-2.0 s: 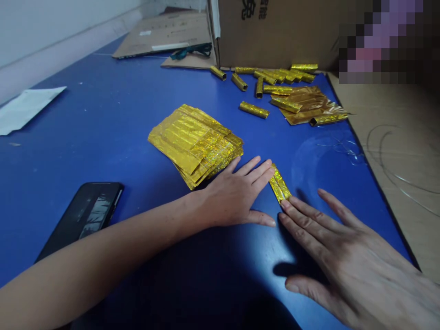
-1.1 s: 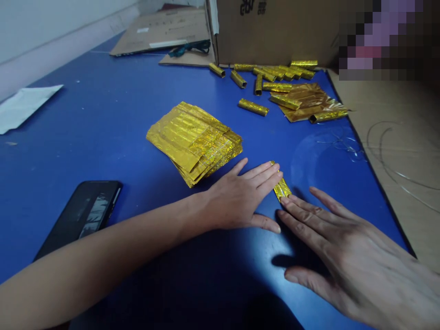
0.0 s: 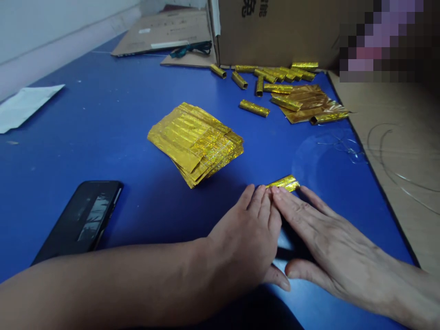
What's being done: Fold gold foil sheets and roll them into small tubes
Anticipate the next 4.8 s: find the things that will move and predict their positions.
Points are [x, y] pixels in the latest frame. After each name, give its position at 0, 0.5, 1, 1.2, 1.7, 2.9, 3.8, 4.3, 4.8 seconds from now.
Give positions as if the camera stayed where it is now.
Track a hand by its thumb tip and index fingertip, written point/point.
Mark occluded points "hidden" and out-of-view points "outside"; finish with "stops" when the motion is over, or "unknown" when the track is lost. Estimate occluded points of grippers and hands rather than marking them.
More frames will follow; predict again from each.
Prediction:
folded gold foil strip: [281, 186] [276, 189] [281, 186] [277, 189] [276, 178] [276, 177] [277, 177] [273, 183] [278, 183]
left hand: [294, 291]/[279, 203] [289, 285]/[277, 204] [288, 284]/[277, 204] [288, 286]/[276, 205] [271, 212]/[262, 169] [298, 277]/[278, 192] [284, 235]/[276, 180] [288, 261]/[279, 186] [278, 277]/[270, 199]
right hand: [282, 271]/[275, 197] [289, 233]/[286, 187] [286, 241]/[277, 194] [292, 226]/[285, 189] [282, 246]/[288, 197] [298, 218]/[291, 179] [285, 234]/[288, 186] [284, 247]/[282, 194] [295, 215]/[289, 176]

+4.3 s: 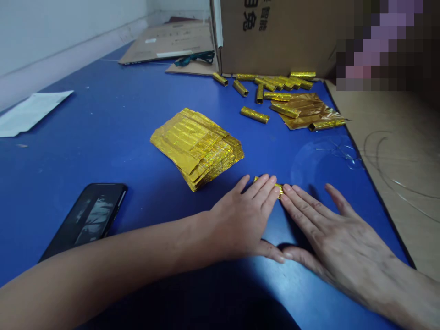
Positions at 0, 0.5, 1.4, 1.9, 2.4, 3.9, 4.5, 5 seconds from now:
folded gold foil strip: [272, 187] [277, 186] [278, 186] [273, 181] [273, 182] [281, 182] [278, 183] [276, 182]
left hand: [287, 263]/[278, 190] [277, 279]/[270, 203] [275, 264]/[269, 195] [269, 254]/[268, 185] [273, 241]/[268, 183] [275, 250]/[273, 185] unknown
right hand: [284, 249]/[282, 198] [293, 218]/[288, 180] [289, 223]/[291, 182] [282, 232]/[284, 183] [284, 229]/[281, 187] [300, 213]/[299, 178] [292, 226]/[287, 186] [292, 226]/[288, 186]

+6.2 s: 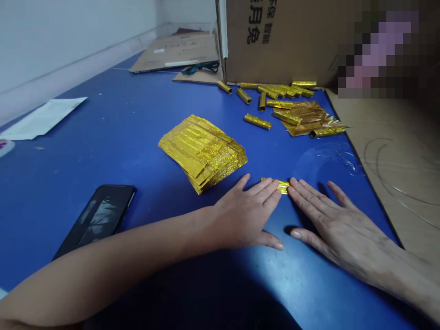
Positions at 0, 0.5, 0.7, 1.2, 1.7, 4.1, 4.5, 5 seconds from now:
folded gold foil strip: [279, 186] [281, 188] [278, 186] [280, 186] [280, 187] [280, 189] [287, 191] [285, 191]
left hand: [287, 250]/[282, 192] [283, 239]/[277, 186] [285, 243]/[283, 193] [281, 238]/[279, 191] [278, 239]/[281, 194] [172, 233]/[182, 189] [306, 245]/[288, 187] [294, 246]/[279, 189]

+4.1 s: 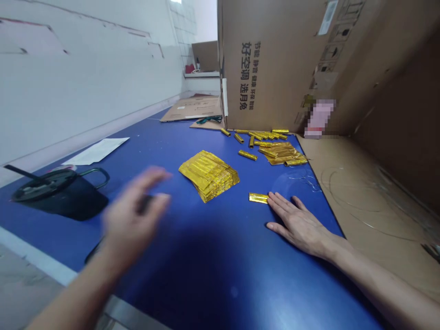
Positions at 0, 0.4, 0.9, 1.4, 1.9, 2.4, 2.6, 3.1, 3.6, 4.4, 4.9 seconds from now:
folded gold foil strip: [260, 198] [264, 199] [262, 198] [262, 204] [264, 205] [265, 205] [268, 205] [260, 205] [266, 212] stops
left hand: [195, 204]/[200, 184] [275, 233]/[266, 197] [267, 234]/[259, 198] [267, 233]/[260, 203] [261, 230]/[259, 205] [260, 231]/[260, 205] [260, 231]/[259, 205] [271, 241]/[261, 207] [275, 265]/[270, 224] [268, 266]/[266, 224] [270, 266]/[266, 226]
right hand: [268, 224]/[266, 199] [269, 224]/[266, 200] [269, 223]/[267, 200] [272, 230]/[268, 206] [274, 231]/[269, 208] [276, 227]/[271, 207] [284, 221]/[280, 208] [265, 230]/[265, 201] [271, 227]/[267, 200] unknown

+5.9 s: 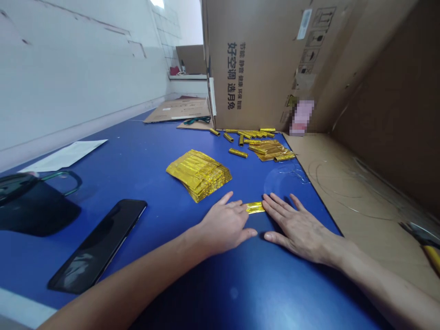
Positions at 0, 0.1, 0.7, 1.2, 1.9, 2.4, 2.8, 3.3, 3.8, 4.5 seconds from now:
folded gold foil strip: [255, 208] [254, 207] [254, 206] [260, 212] [258, 211] [258, 212] [257, 215] [259, 217] [260, 215] [268, 192]
left hand: [256, 233]/[250, 215] [260, 238]/[254, 212] [262, 250]/[257, 210] [256, 237]/[256, 218] [252, 228]/[255, 217] [248, 212]/[250, 215] [250, 216]/[248, 211] [252, 219]/[248, 218] [251, 214]/[249, 215] [286, 201]/[279, 199]
right hand: [266, 237]/[260, 204] [265, 237]/[259, 204] [265, 242]/[257, 207] [274, 220]/[266, 213] [272, 213]/[266, 213] [271, 215]/[268, 219] [269, 216]/[270, 219] [267, 223]/[263, 210] [268, 223]/[275, 227] [270, 213]/[276, 229]

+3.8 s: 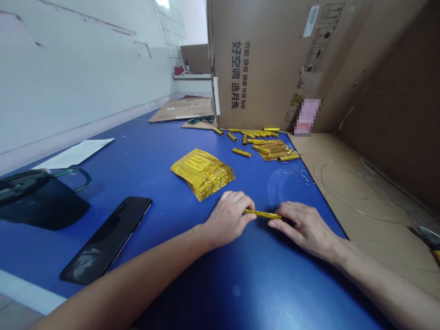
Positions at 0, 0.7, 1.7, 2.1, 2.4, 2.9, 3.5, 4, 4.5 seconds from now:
folded gold foil strip: [263, 214] [272, 192] [273, 202] [275, 203] [279, 204] [276, 209] [271, 206] [271, 202] [275, 199]
left hand: [254, 214]/[252, 214] [290, 201]/[283, 199] [291, 203]/[280, 206] [277, 189]/[268, 196] [275, 201]/[270, 208] [274, 208]/[275, 215] [270, 198]/[265, 205] [264, 197]/[268, 195] [275, 194]/[269, 193]
right hand: [271, 223]/[278, 227] [274, 213]/[279, 229] [272, 220]/[281, 238] [278, 210]/[286, 228] [291, 193]/[294, 209] [274, 214]/[286, 224] [277, 208]/[280, 220] [278, 205]/[277, 214] [280, 204]/[281, 217]

